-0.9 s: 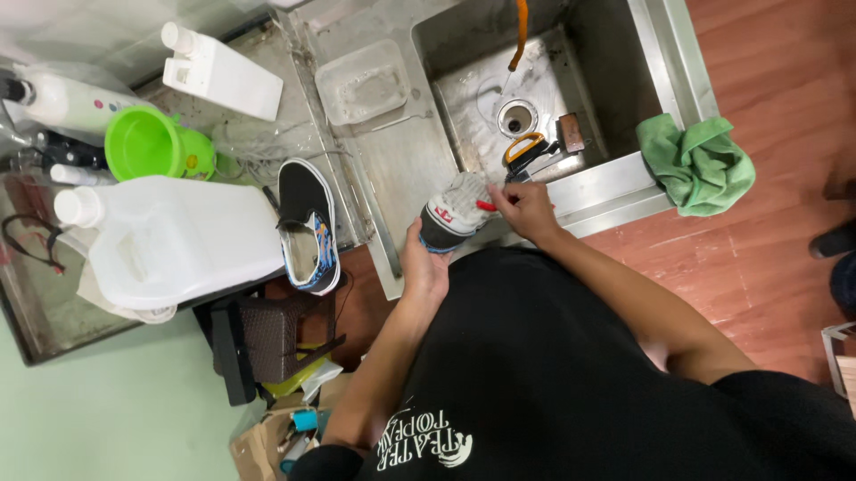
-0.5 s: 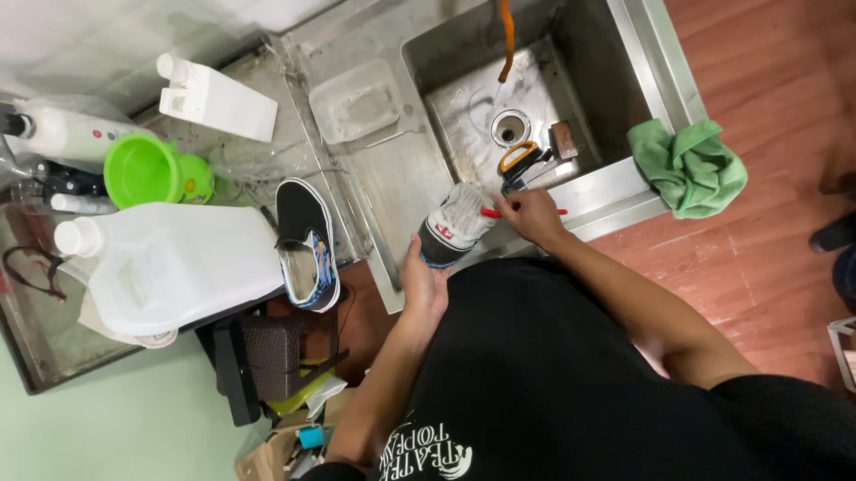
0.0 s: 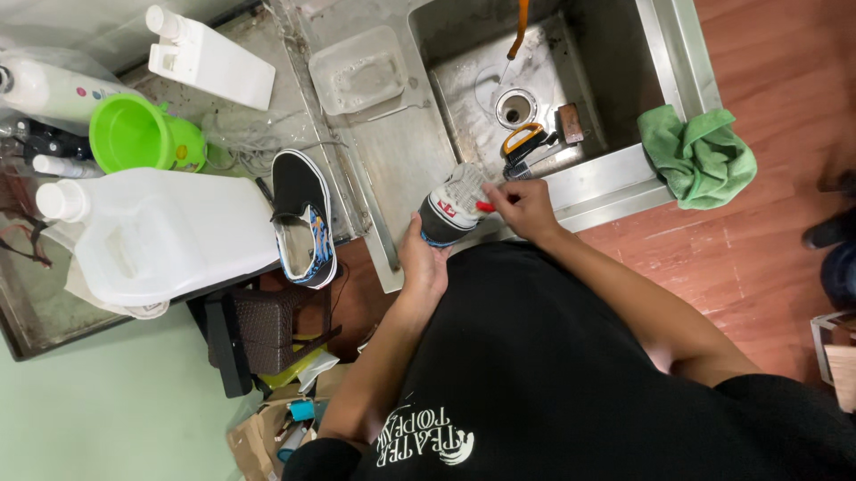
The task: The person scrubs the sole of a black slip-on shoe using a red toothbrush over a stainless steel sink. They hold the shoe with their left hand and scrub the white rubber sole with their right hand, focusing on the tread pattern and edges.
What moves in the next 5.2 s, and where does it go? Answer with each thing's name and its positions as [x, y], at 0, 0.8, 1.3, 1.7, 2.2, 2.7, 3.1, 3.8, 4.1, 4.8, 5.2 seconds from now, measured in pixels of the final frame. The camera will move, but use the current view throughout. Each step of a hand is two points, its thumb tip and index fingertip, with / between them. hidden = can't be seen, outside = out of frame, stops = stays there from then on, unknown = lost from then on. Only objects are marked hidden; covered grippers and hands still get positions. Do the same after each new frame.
black slip-on shoe: [452, 207] [454, 209] [456, 209] [454, 213] [450, 215] [459, 223] [462, 237] [459, 246] stops
red toothbrush: [490, 206] [494, 197] [466, 186] [461, 176] [457, 181] [462, 165] [456, 185] [483, 177] [504, 177] [499, 174] [498, 188]
left hand: [417, 207]/[426, 211] [415, 212]/[424, 215] [421, 210]/[427, 216] [414, 214]/[422, 220] [407, 223]/[418, 225] [410, 254]/[419, 260] [413, 270]/[421, 270] [411, 276]/[422, 275] [415, 289]/[425, 288] stops
right hand: [487, 188]/[504, 210] [492, 180]/[515, 199] [461, 166]/[481, 179] [458, 160]/[480, 168] [452, 163]/[469, 175] [458, 149]/[477, 154] [450, 173]/[468, 178] [485, 155]/[493, 164] [498, 162]/[517, 166] [493, 160]/[512, 163] [491, 177]/[505, 177]

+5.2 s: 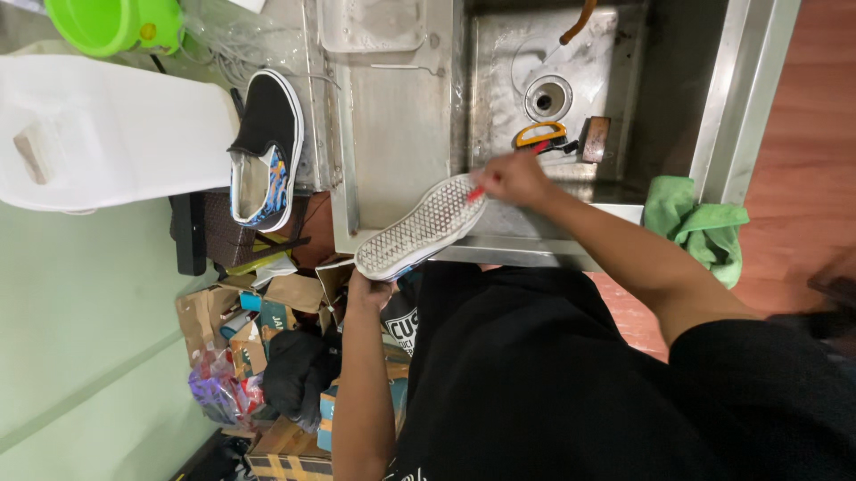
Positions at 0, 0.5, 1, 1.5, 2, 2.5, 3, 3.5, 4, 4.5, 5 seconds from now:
black slip-on shoe: [423, 227] [423, 228] [424, 228] [429, 223] [431, 211] [423, 208] [423, 205] [419, 209] [422, 211] [424, 213] [415, 218]
red toothbrush: [479, 192] [493, 175] [474, 182] [455, 203] [470, 204] [468, 203] [465, 211] [445, 225] [440, 201] [441, 184] [424, 194]
left hand: [371, 251]/[378, 250] [371, 251]/[379, 251] [373, 252]/[382, 250] [379, 233]/[400, 234] [381, 209]/[400, 222] [370, 194]/[393, 211] [373, 189]/[392, 208] [379, 190]/[396, 200] [382, 196]/[398, 206] [382, 197]/[395, 208] [373, 196]/[388, 208]
right hand: [477, 180]/[491, 183] [491, 158]/[511, 167] [468, 170]/[485, 177] [459, 189]/[467, 203] [474, 188]/[489, 205] [474, 189]/[484, 207] [473, 193]/[484, 219] [448, 205]/[460, 225] [442, 182]/[459, 200] [444, 166]/[462, 184] [424, 175]/[441, 192]

